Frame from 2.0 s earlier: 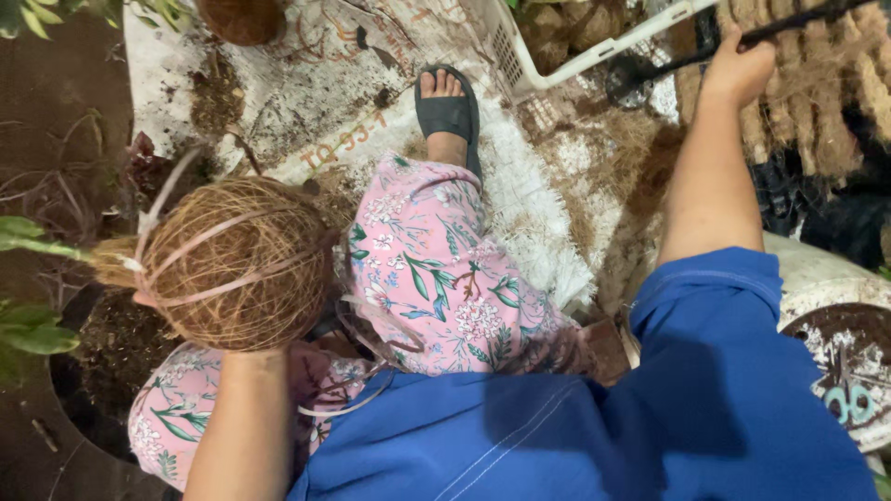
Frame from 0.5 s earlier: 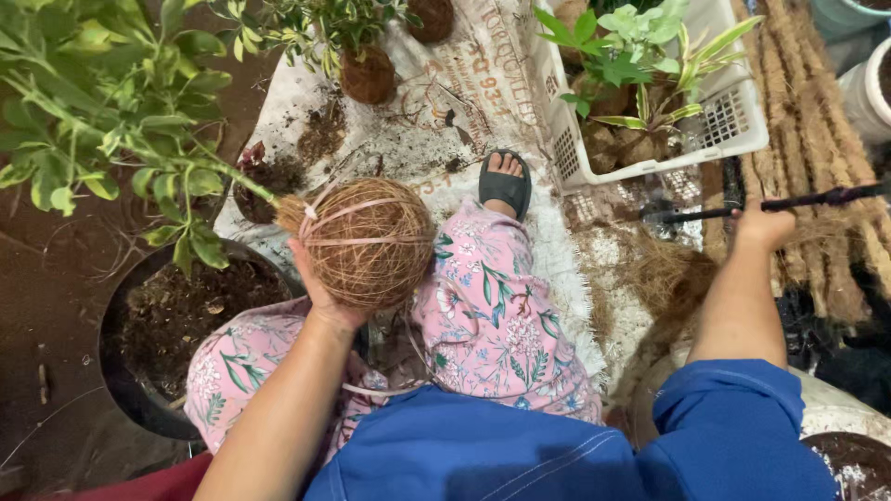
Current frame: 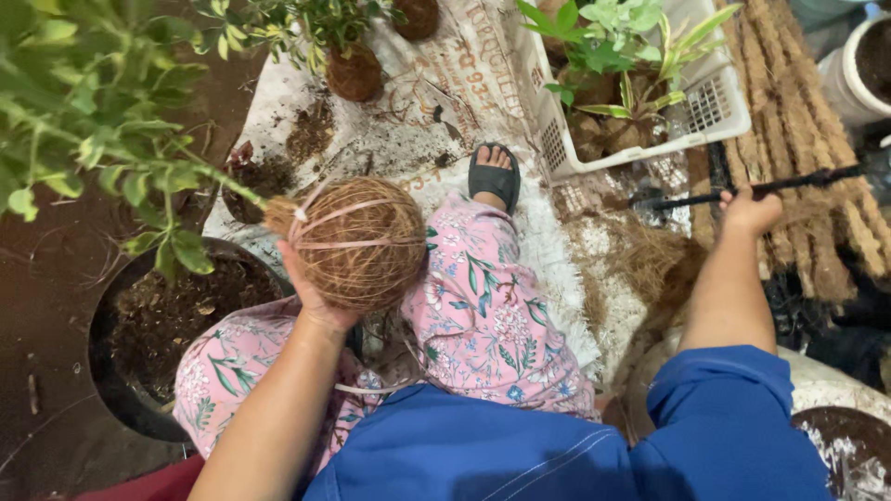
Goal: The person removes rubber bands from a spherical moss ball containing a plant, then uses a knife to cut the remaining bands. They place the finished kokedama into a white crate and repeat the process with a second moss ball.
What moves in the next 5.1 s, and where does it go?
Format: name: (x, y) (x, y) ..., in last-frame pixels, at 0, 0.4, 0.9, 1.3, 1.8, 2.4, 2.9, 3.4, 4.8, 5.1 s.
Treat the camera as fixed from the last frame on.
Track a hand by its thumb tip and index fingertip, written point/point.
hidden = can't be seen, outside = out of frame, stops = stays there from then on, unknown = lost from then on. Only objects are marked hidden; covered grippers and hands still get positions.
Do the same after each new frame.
fiber moss ball with tall variegated plant: (359, 244) (325, 250) (308, 252) (300, 255) (297, 258) (297, 253) (298, 253) (300, 246) (280, 193) (262, 169)
black pole stand: (759, 191) (785, 147) (759, 145) (758, 157) (753, 173) (751, 178) (747, 181) (753, 167) outside outside
pink binding strips: (338, 227) (301, 230) (285, 232) (279, 234) (276, 238) (276, 231) (276, 231) (277, 227) (275, 159) (235, 154)
left hand: (273, 242)/(337, 209) (272, 253)/(322, 222) (289, 250)/(327, 231) (301, 250)/(328, 236) (307, 248)/(330, 233) (305, 243)/(330, 226) (309, 242)/(336, 230) (293, 235)/(340, 213) (188, 189)/(238, 143) (206, 176)/(204, 137)
right hand: (747, 169)/(760, 167) (763, 131)/(770, 133) (740, 138)/(752, 143) (733, 135)/(759, 142) (744, 158)/(752, 160) (732, 173)/(741, 172) (715, 178)/(737, 179) (713, 171)/(774, 160) (272, 78)/(293, 64) (238, 169)/(234, 133)

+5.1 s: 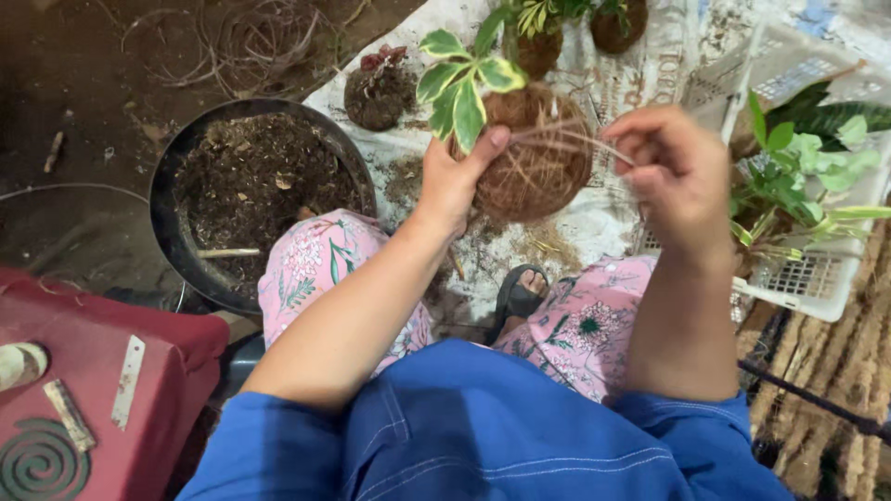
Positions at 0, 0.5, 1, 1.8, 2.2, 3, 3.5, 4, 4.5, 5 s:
fiber moss ball with tall variegated plant: (529, 153) (463, 83) (503, 99) (513, 126) (506, 132) (482, 107) (451, 96) (509, 143) (507, 136) (510, 146)
pink binding strips: (564, 136) (438, 38) (497, 67) (525, 116) (507, 132) (479, 74) (629, 173) (582, 124) (532, 166) (641, 125)
left hand: (500, 133)/(488, 101) (376, 74)/(436, 64) (400, 100)/(479, 87) (470, 123)/(458, 90) (471, 139)/(460, 89) (379, 106)/(452, 89) (359, 98)/(419, 72) (449, 133)/(466, 102) (466, 144)/(461, 106) (460, 134)/(464, 110)
right hand: (634, 157)/(617, 129) (486, 296)/(484, 278) (469, 181)/(465, 186) (599, 157)/(586, 105) (519, 128)/(541, 123) (586, 184)/(588, 177) (835, 75)/(802, 90) (537, 150)/(562, 103) (478, 172)/(487, 163) (578, 137)/(570, 133)

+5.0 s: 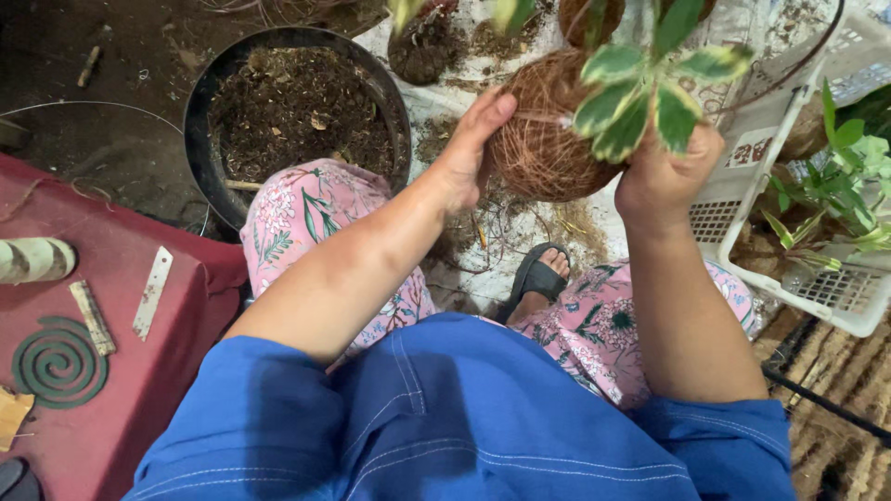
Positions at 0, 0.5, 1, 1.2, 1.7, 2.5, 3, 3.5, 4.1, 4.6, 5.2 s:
fiber moss ball with tall variegated plant: (557, 125) (553, 124) (536, 97) (538, 103) (533, 81) (590, 75) (523, 65) (512, 62) (515, 66) (521, 71) (491, 125)
pink binding strips: (710, 114) (608, 94) (560, 154) (494, 210) (553, 172) (592, 181) (504, 185) (481, 142) (552, 147) (582, 163) (622, 160)
left hand: (508, 104)/(512, 83) (537, 132)/(509, 80) (546, 125)/(491, 45) (551, 112)/(492, 47) (535, 103)/(471, 34) (526, 141)/(514, 30) (491, 83)/(462, 10) (461, 62)/(465, 23) (430, 76)/(489, 62) (433, 77)/(499, 61) (434, 90)/(467, 89)
right hand: (638, 119)/(628, 116) (629, 95)/(638, 92) (579, 165)/(591, 164) (504, 214)/(509, 209) (641, 193)/(631, 166) (668, 105)/(629, 108) (558, 192)/(553, 142) (487, 198)/(487, 154) (539, 149)/(516, 133) (601, 123)/(615, 147) (618, 170)/(636, 166)

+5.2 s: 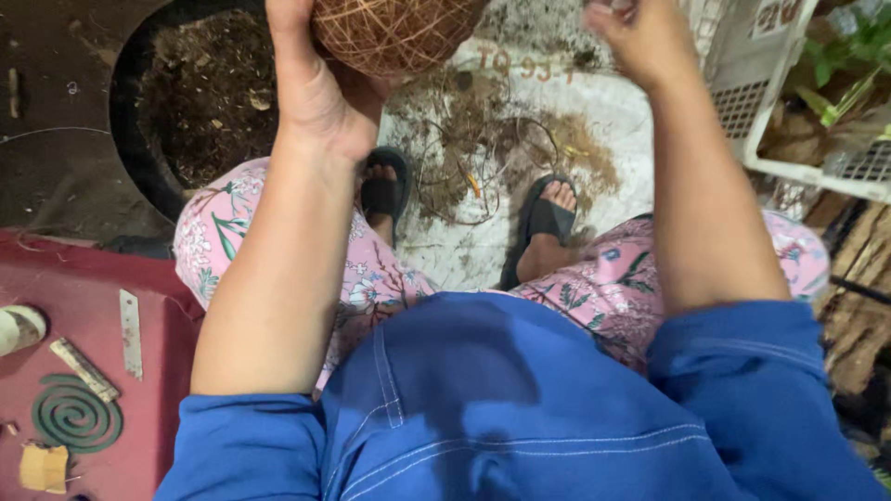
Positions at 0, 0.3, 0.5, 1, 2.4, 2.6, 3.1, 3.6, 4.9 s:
fiber moss ball with tall variegated plant: (397, 21) (418, 19) outside outside outside outside outside outside outside
left hand: outside (309, 1)/outside outside outside outside outside outside outside outside
right hand: (602, 27)/(625, 15) (495, 127)/(530, 140) (486, 160)/(510, 153) (483, 167)/(497, 152) outside outside (728, 219)/(724, 172) (788, 96)/(762, 58) outside

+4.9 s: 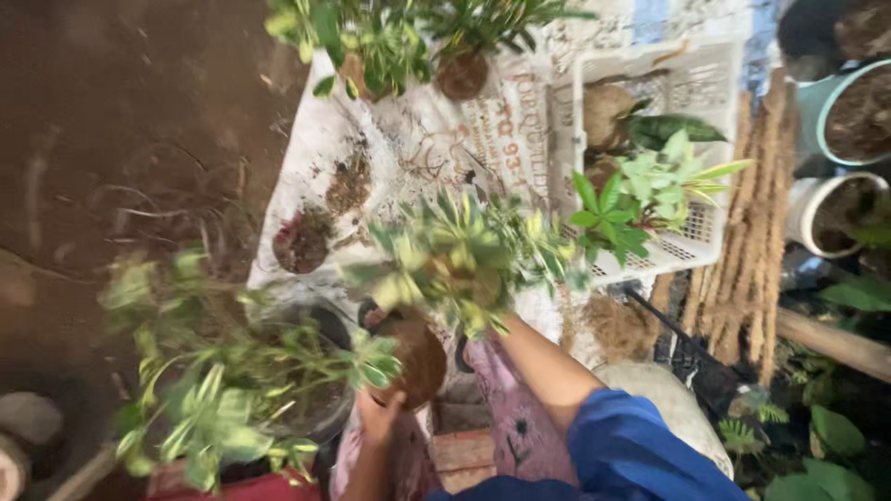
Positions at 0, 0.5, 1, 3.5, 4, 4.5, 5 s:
fiber moss ball with tall variegated plant: (404, 362) (448, 383) (670, 181) hidden hidden (773, 44) (773, 44)
fiber moss ball with bushy variegated plant: (462, 283) (567, 276) (657, 167) (649, 90) (724, 112) stops
fiber moss ball with small variegated plant: (362, 72) (362, 72) (362, 72) (362, 72) (362, 72) (362, 72) (342, 56)
fiber moss ball with yellow-green croton: (461, 72) (461, 72) (461, 72) (461, 72) (461, 72) (461, 72) (452, 91)
left hand: (406, 387)/(379, 358) (436, 409)/(387, 337) (603, 233)/(565, 173) unknown
right hand: (429, 274)/(441, 256) (577, 279)/(550, 275) (709, 177)/(655, 170) (673, 90)/(675, 100) (751, 150)/(753, 145) (535, 93)/(533, 73) (488, 103)/(493, 84)

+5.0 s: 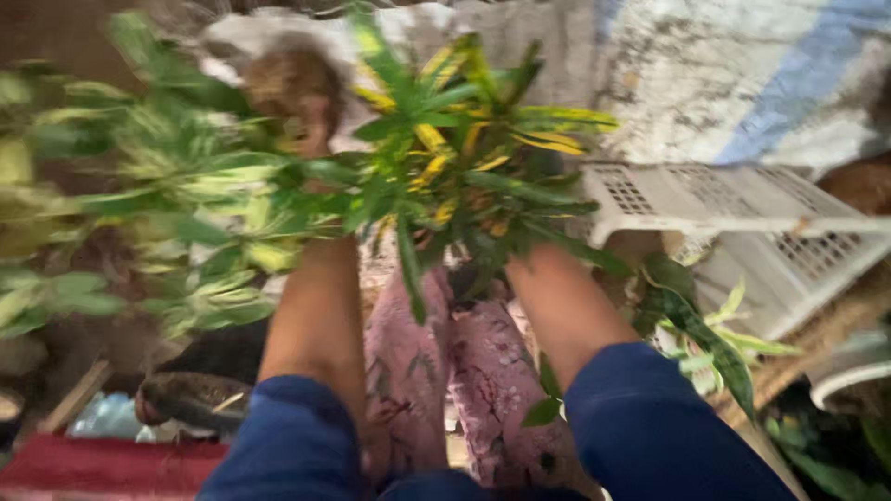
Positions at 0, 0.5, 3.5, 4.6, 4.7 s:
fiber moss ball with small variegated plant: (292, 90) (227, 119) (500, 81) hidden hidden
fiber moss ball with yellow-green croton: (466, 118) (360, 115) (571, 154) outside outside
left hand: (344, 107)/(292, 105) (255, 119)/(189, 130) (540, 106)/(552, 51) (259, 250)/(213, 206) (225, 279)/(187, 245)
right hand: (467, 150)/(485, 119) (383, 133)/(446, 91) (548, 150)/(541, 136) (375, 184)/(382, 173) (348, 200)/(358, 187)

